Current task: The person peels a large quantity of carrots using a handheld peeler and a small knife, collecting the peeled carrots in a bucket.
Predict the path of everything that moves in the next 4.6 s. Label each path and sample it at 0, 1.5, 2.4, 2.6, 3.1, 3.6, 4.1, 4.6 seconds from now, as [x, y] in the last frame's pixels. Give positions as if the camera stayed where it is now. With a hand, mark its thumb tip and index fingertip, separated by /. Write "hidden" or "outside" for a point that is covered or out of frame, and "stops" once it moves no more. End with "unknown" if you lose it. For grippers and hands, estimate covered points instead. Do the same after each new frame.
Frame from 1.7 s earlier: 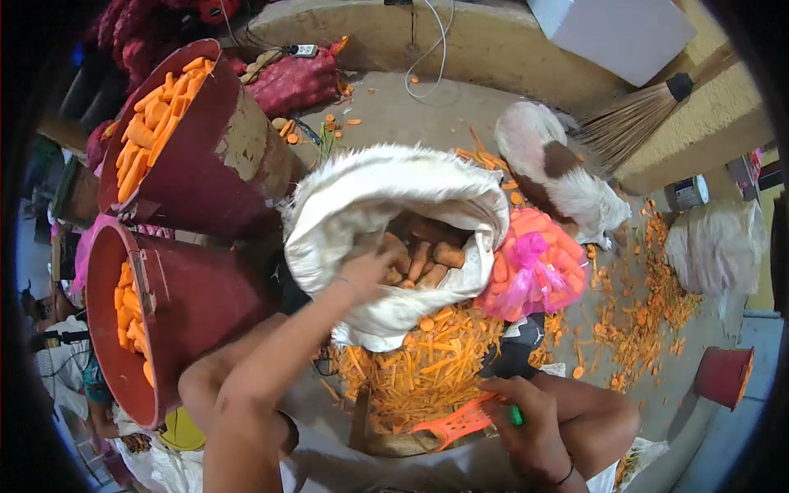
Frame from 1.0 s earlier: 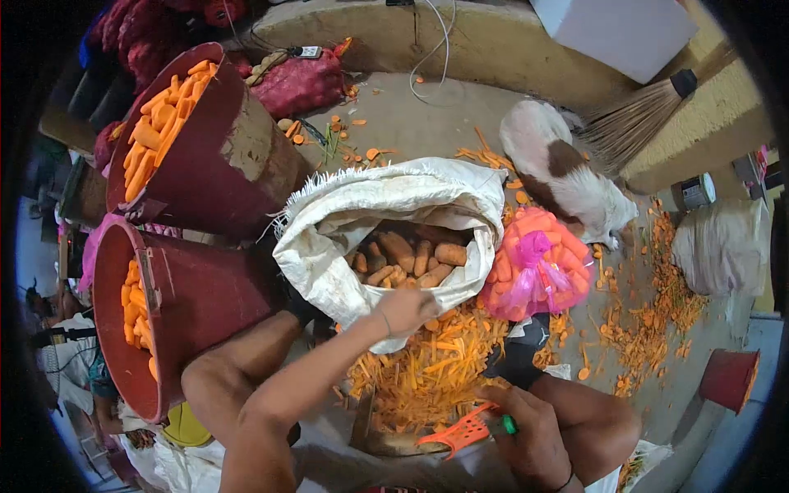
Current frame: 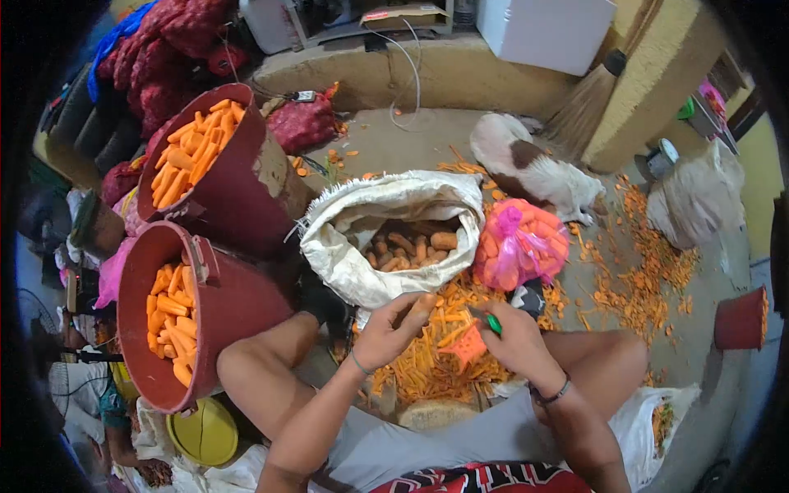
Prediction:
orange plastic peeler-grater: [466, 345] [467, 322] [507, 277] [448, 332] [481, 297] [494, 284] [442, 342] [474, 297]
green-handled knife: [491, 322] [482, 306] [530, 275] [471, 329] [508, 295] [522, 289] [465, 345] [501, 301]
slender tapered carrot: [420, 308] [418, 323] [432, 345] [423, 334] [424, 351] [423, 346] [419, 341] [420, 358]
left hand: [428, 315]/[428, 301] [419, 305]/[424, 287] [433, 319]/[445, 310] [423, 312]/[436, 303] [428, 322]/[438, 312] [425, 320]/[440, 313] [423, 312]/[436, 305] [425, 324]/[437, 319]
right hand: [485, 329]/[483, 311] [454, 330]/[470, 301] [487, 289]/[517, 259] [435, 349]/[457, 304] [466, 309]/[497, 271] [474, 302]/[507, 267] [431, 353]/[456, 309] [460, 308]/[491, 271]

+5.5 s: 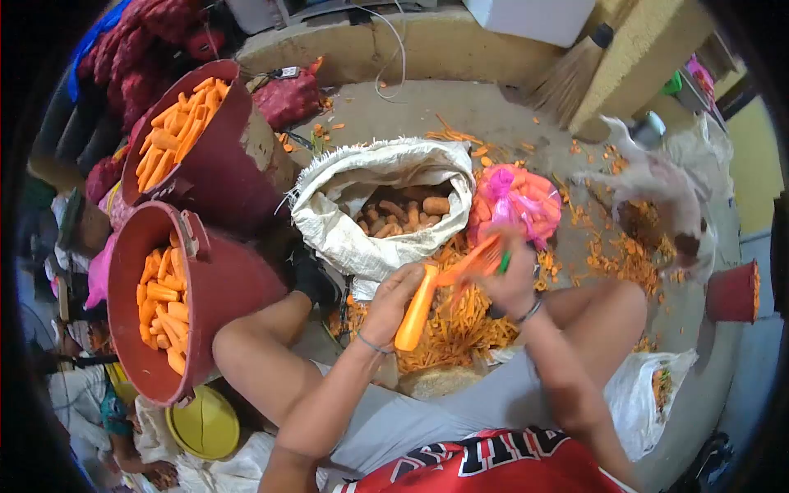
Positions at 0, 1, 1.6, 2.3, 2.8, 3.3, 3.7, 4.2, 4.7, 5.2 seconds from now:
orange plastic peeler-grater: [476, 263] [439, 288] [436, 343] [428, 346] [425, 335] [419, 327] [418, 331] [413, 325] [370, 293] [467, 327]
green-handled knife: [504, 260] [463, 263] [433, 293] [439, 298] [448, 316] [447, 303] [446, 315] [456, 298] [466, 276] [512, 308]
slender tapered carrot: [417, 308] [407, 297] [406, 292] [417, 298] [418, 291] [417, 294] [414, 287] [388, 281] hidden hidden
left hand: [417, 270]/[435, 270] [393, 258]/[412, 256] [379, 250]/[406, 257] [400, 254]/[413, 258] [403, 257]/[409, 261] [404, 255]/[406, 260] [402, 254]/[401, 263] [357, 242]/[375, 249] [243, 247]/[296, 207] [434, 334]/[439, 290]
right hand: [456, 276]/[486, 233] [450, 272]/[465, 258] [410, 333]/[425, 278] [415, 337]/[434, 288] [425, 330]/[440, 318] [419, 337]/[438, 298] [426, 328]/[452, 317] [435, 310]/[458, 299] [446, 284]/[446, 263] [481, 311]/[486, 292]

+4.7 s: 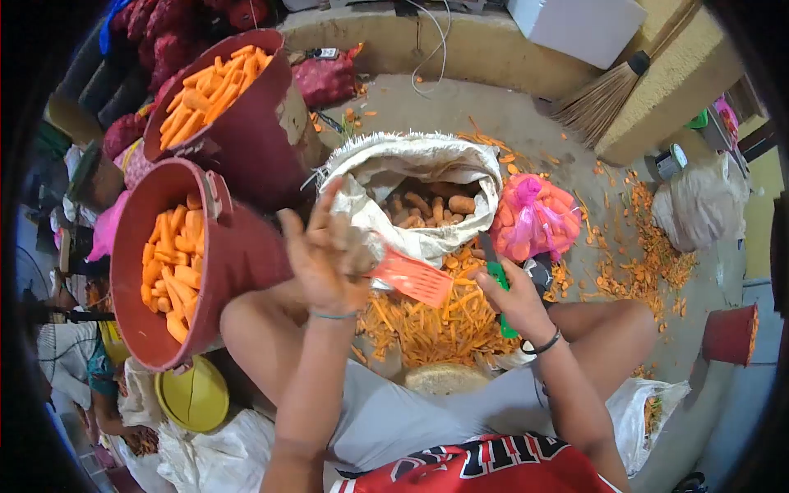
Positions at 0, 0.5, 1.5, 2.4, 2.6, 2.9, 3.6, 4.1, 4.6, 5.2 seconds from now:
orange plastic peeler-grater: [407, 276] [496, 323] [362, 320] [362, 323] [360, 323] [361, 310] [569, 255] [566, 256] [501, 323] [491, 352]
green-handled knife: [496, 274] [540, 309] [467, 357] [460, 359] [451, 367] [484, 357] [616, 256] [607, 259] [531, 312] [539, 346]
short thick carrot: [461, 205] [461, 205] [461, 205] [461, 205] [461, 205] [461, 205] [465, 203] [454, 201] [473, 303] [493, 301]
left hand: [280, 211]/[341, 178] [462, 326]/[476, 282] [366, 308]/[401, 321] [372, 313]/[403, 324] [370, 311]/[403, 322] [369, 297]/[400, 308] [480, 206]/[475, 189] [475, 192]/[470, 185] [471, 334]/[479, 288] [487, 361]/[493, 304]
right hand: [477, 279]/[477, 259] [512, 308]/[517, 291] [440, 346]/[452, 353] [432, 350]/[448, 354] [422, 360]/[439, 361] [468, 326]/[467, 330] [597, 250]/[591, 245] [588, 255]/[585, 245] [510, 317]/[514, 304] [540, 341]/[532, 330]

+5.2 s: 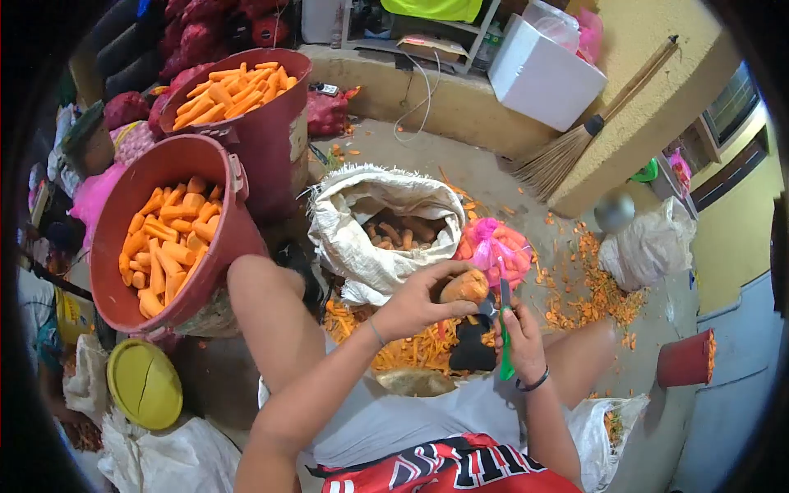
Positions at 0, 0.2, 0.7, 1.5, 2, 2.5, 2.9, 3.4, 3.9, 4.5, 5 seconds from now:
orange plastic peeler-grater: [468, 319] [468, 321] hidden hidden [427, 329] [463, 281] [467, 273] [472, 262] stops
green-handled knife: [505, 318] [512, 339] [480, 313] [453, 312] [442, 323] [490, 288] [493, 260] stops
short thick carrot: [465, 288] [477, 301] [458, 319] [441, 292] [428, 267] [401, 256] [437, 272] [440, 289] [439, 279] stops
left hand: [472, 309]/[472, 271] [485, 323]/[491, 284] [453, 339]/[466, 303] [440, 308]/[440, 282] [418, 249]/[426, 249] [399, 243]/[399, 242] [441, 296]/[436, 259] [439, 318]/[440, 278] [437, 309]/[436, 269] [435, 304]/[434, 262] [434, 304]/[434, 261]
right hand: [506, 311]/[499, 307] [510, 321]/[504, 315] [455, 346]/[476, 313] [444, 314]/[450, 318] [437, 315]/[423, 311] [472, 288]/[470, 282] [477, 261]/[472, 257] [466, 266]/[474, 248] [461, 267]/[475, 245] [462, 267]/[477, 246] [462, 269]/[481, 241]

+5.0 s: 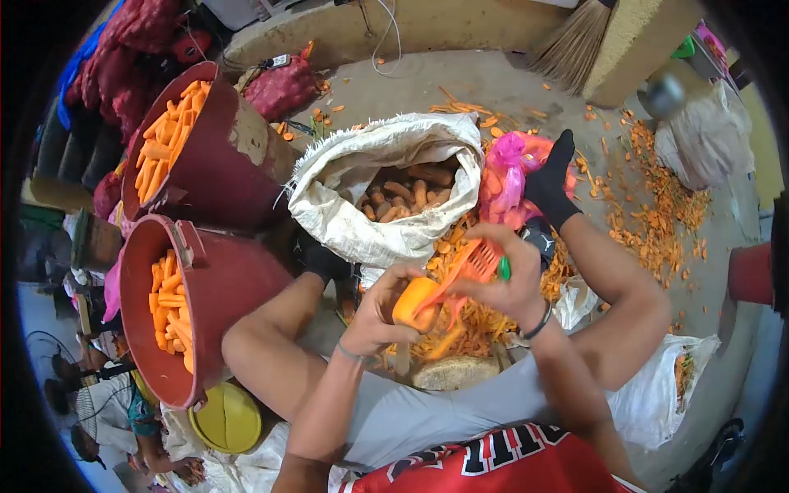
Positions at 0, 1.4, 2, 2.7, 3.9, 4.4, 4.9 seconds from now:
orange plastic peeler-grater: [466, 271] [485, 238] [479, 249] [470, 260] [486, 238] hidden hidden
green-handled knife: [503, 266] [511, 231] [505, 241] [506, 249] [514, 232] [454, 256] [456, 286]
short thick carrot: [417, 304] [417, 312] [426, 316] [421, 308] [414, 304] [402, 279] [426, 301]
left hand: [420, 342]/[417, 270] [416, 347]/[422, 280] [427, 355]/[429, 288] [422, 346]/[422, 274] [411, 342]/[416, 267] [400, 287]/[408, 262] [437, 326]/[431, 280]
right hand: [455, 280]/[475, 233] [468, 250]/[489, 216] [459, 268]/[482, 223] [456, 275]/[477, 230] [469, 247]/[490, 216] [455, 268]/[462, 265] [433, 326]/[457, 291]

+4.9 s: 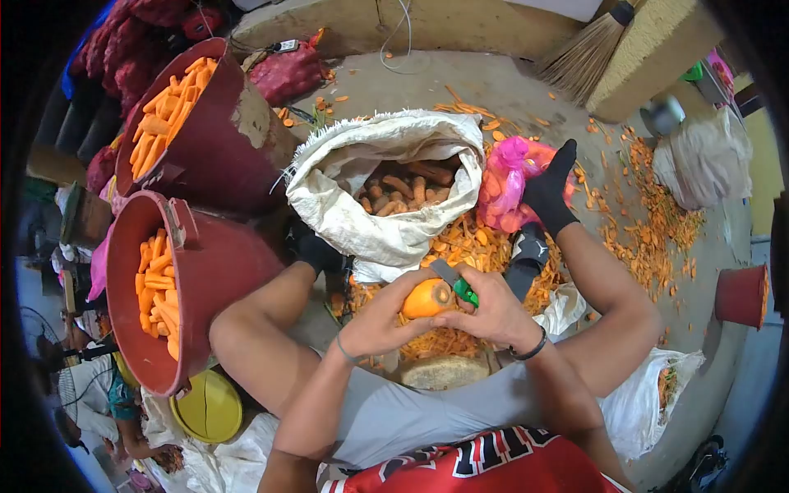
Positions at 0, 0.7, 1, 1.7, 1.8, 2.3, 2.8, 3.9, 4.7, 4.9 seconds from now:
orange plastic peeler-grater: hidden hidden hidden [512, 233] [544, 210] [506, 225] [476, 258] [445, 332] stops
green-handled knife: [459, 285] [454, 309] [459, 310] [550, 236] [580, 218] [538, 227] [503, 244] [447, 284] [444, 306] [448, 282]
short thick carrot: [427, 298] [423, 302] [392, 288] hidden hidden hidden hidden hidden hidden hidden
long knobbly carrot: hidden hidden hidden hidden hidden [441, 193] [416, 220] [425, 269] [414, 264] [420, 271]
left hand: [437, 324]/[433, 277] [433, 325]/[431, 278] [405, 311]/[398, 263] [436, 208]/[439, 197] [424, 189]/[424, 186] [441, 199]/[431, 191] [405, 213]/[417, 210] [412, 253]/[432, 246] [400, 248]/[412, 234] [410, 257]/[424, 241]
right hand: [434, 324]/[458, 290] [431, 320]/[452, 319] [444, 319]/[462, 317] [533, 237]/[530, 217] [560, 217]/[559, 199] [527, 225]/[527, 211] [492, 244]/[493, 232] [426, 324]/[449, 280] [425, 331]/[443, 302] [426, 323]/[451, 278]

